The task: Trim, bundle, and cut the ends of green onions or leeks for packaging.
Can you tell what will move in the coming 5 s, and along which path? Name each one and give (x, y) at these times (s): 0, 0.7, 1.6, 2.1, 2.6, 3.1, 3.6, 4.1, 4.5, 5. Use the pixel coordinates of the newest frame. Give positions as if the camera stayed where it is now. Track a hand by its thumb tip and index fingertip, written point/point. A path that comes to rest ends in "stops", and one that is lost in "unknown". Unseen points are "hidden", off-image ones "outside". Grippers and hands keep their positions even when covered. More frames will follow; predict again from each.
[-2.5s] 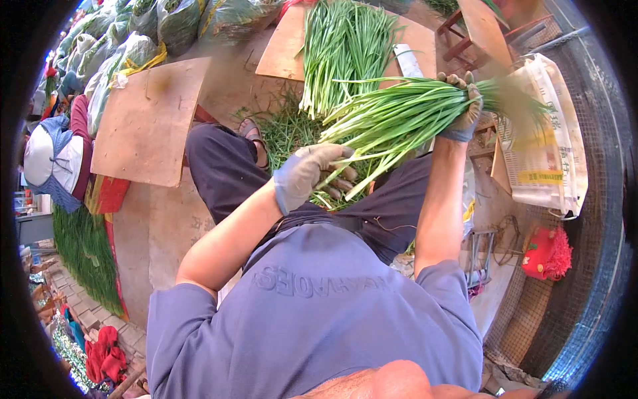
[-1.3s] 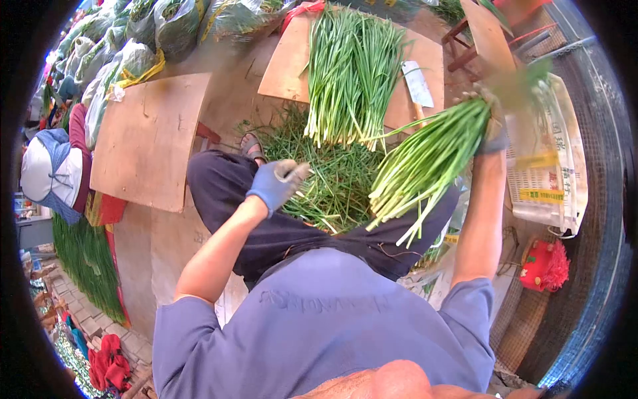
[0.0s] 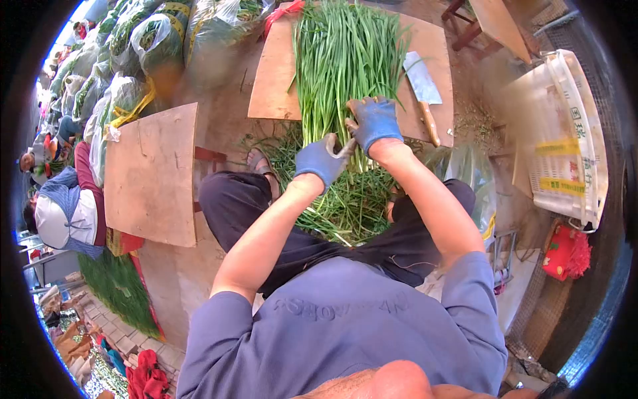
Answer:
large bundle of green onions: (347, 68) (344, 77) (335, 66) (346, 80) (347, 82) (347, 82) (347, 82) (349, 74) (347, 78) (347, 92)
left hand: (350, 143)/(332, 146) (336, 140)/(332, 146) (341, 124)/(352, 131) (330, 138)/(330, 150) (314, 142)/(304, 140) (317, 141)/(314, 132) (298, 144)/(296, 138) (368, 128)/(374, 105) (368, 135)/(383, 99) (368, 125)/(387, 117)
right hand: (350, 119)/(351, 106) (347, 118)/(349, 108) (346, 98)/(349, 96) (414, 134)/(413, 124) (377, 137)/(386, 127) (408, 53)/(406, 51) (347, 212)/(352, 206) (363, 192)/(370, 188) (371, 164)/(389, 143) (390, 150)/(396, 142)

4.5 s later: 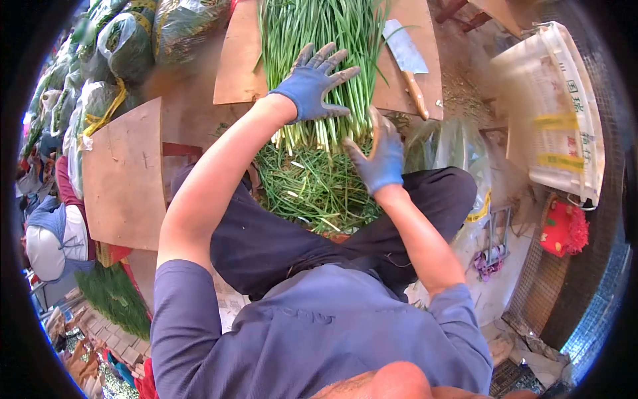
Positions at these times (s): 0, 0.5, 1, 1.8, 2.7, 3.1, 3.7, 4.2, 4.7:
large bundle of green onions: (319, 50) (320, 65) (318, 68) (318, 69) (313, 71) (309, 54) (316, 40) (317, 48) (321, 52)
left hand: (345, 110)/(360, 67) (344, 98)/(366, 88) (345, 100)/(367, 89) (344, 97)/(366, 89) (345, 99)/(367, 89) (336, 89)/(350, 69) (316, 71)/(276, 58) (258, 46)/(235, 37) (227, 49)/(227, 48)
right hand: (350, 143)/(370, 117) (373, 126)/(379, 116) (351, 130)/(362, 125) (349, 174)/(358, 166) (324, 187)/(327, 188) (326, 161)/(332, 166) (306, 102)/(345, 75) (373, 119)/(382, 106) (376, 200)/(373, 192)

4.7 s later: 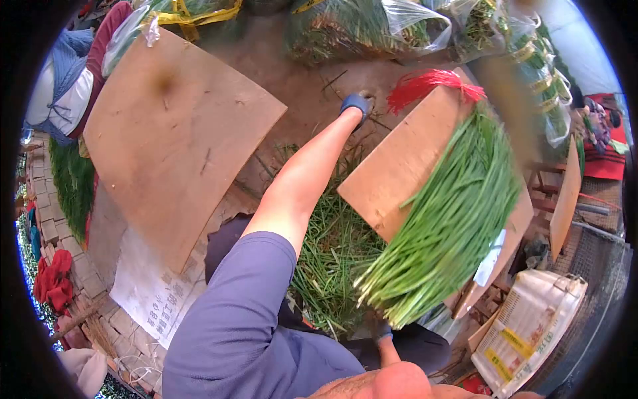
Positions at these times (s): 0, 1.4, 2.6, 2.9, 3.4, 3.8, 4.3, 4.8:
red plastic tie string: hidden (400, 161) (384, 397) (368, 381) (380, 307) (433, 318) (444, 287) (458, 300)
left hand: (376, 99)/(373, 95) (394, 174)/(386, 175) (358, 398)/(365, 390) (348, 373)/(352, 368) (333, 259)/(331, 252) (368, 236)/(368, 234) (390, 232)/(383, 226) (406, 228)/(401, 228)
right hand: (369, 321)/(370, 313) (352, 358)/(351, 342) outside/(390, 396) (383, 389)/(374, 383) (380, 306)/(381, 304) (436, 297)/(427, 297) (447, 291)/(445, 287) (458, 297)/(457, 294)

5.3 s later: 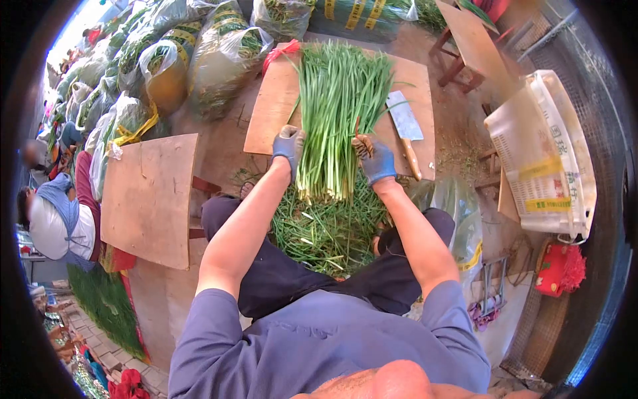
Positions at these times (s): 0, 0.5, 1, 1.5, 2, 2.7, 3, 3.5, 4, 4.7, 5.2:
large bundle of green onions: (336, 115) (329, 96) (328, 98) (327, 97) (329, 97) (332, 97) (337, 97) (339, 103) (337, 105) (335, 107) (338, 13)
red plastic tie string: (358, 135) (297, 125) (290, 130) (289, 129) (289, 130) (305, 129) (312, 129) (324, 129) (337, 133) (327, 135) (359, 149)
left hand: (303, 133)/(302, 134) (303, 129)/(299, 126) (292, 130)/(288, 126) (293, 130)/(288, 125) (289, 127)/(289, 125) (319, 119)/(316, 120) (339, 114)/(334, 115) (324, 133)/(302, 111) (340, 158)/(303, 124) (330, 90)/(320, 106) (335, 81)/(318, 55)
right hand: (355, 143)/(357, 139) (303, 130)/(306, 127) (300, 135)/(305, 132) (301, 136)/(306, 133) (298, 132)/(305, 131) (314, 128)/(323, 118) (334, 120)/(335, 117) (334, 124)/(333, 124) (352, 124)/(353, 128) (357, 103)/(338, 119) (349, 90)/(373, 64)

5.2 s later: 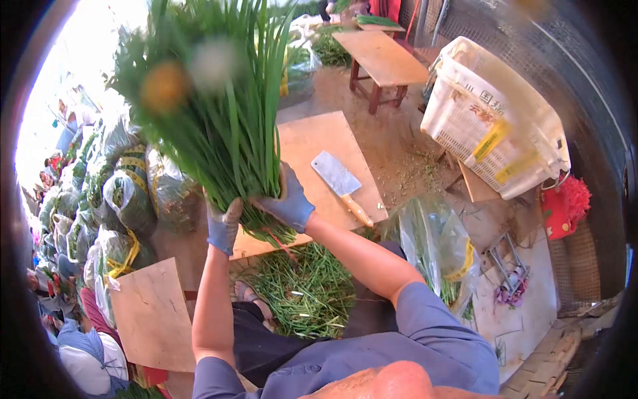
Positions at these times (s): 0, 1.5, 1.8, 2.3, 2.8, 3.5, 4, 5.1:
large bundle of green onions: (224, 125) (311, 160) (289, 201) (291, 199) (286, 189) (298, 186) (296, 178) (252, 216)
cleaver with wooden handle: (341, 185) (341, 185) (341, 185) (341, 185) (341, 185) (341, 185) (341, 185) (356, 179)
red plastic tie string: (282, 244) hidden (246, 225) (245, 215) (238, 216) (249, 221) (243, 223) (271, 214)
left hand: (238, 198)/(221, 177) (298, 124)/(296, 105) (216, 190)/(216, 179) (243, 239)/(227, 213) (250, 226)/(246, 209) (253, 229)/(239, 202) (259, 229)/(242, 203) (303, 261)/(301, 252)
right hand: (255, 198)/(265, 163) (302, 160)/(295, 156) (313, 246)/(312, 248) (246, 214)/(252, 209) (229, 226)/(233, 221) (244, 241)/(247, 239) (265, 199)/(262, 183) (356, 200)/(363, 183)

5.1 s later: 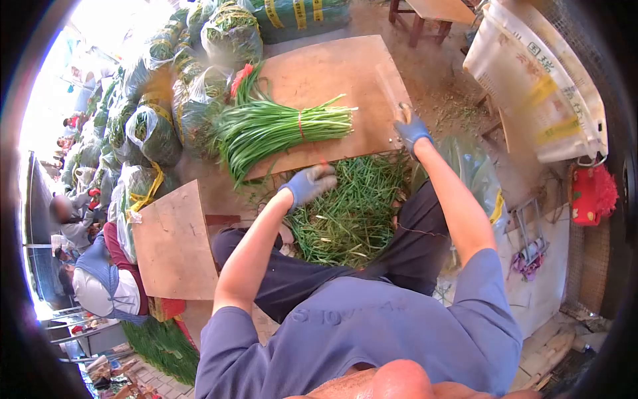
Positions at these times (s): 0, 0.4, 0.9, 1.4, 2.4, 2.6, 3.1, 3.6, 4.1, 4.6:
large bundle of green onions: (279, 128) (278, 127) (281, 116) (285, 116) (280, 122) (279, 119) (296, 135) (593, 330) (440, 377) (450, 375)
cleaver with wooden handle: (394, 100) (373, 131) (358, 134) (359, 125) (357, 110) (407, 99) (377, 113) stops
red plastic tie string: (300, 126) (337, 171) (332, 161) (330, 161) (329, 175) (308, 183) (281, 242) (560, 364) (456, 395) hidden
left hand: (331, 177)/(330, 169) (336, 138)/(333, 96) (339, 127)/(332, 111) (338, 125)/(335, 110) (335, 134)/(335, 113) (317, 139)/(314, 104) (283, 144)/(283, 96) unknown
right hand: (393, 120)/(401, 105) (370, 168)/(375, 150) (354, 171)/(362, 156) (357, 159)/(364, 143) (357, 135)/(361, 133) (395, 118)/(396, 124) (359, 264)/(425, 163) (546, 353)/(574, 344) (453, 390)/(448, 392) (457, 344)/(455, 344)

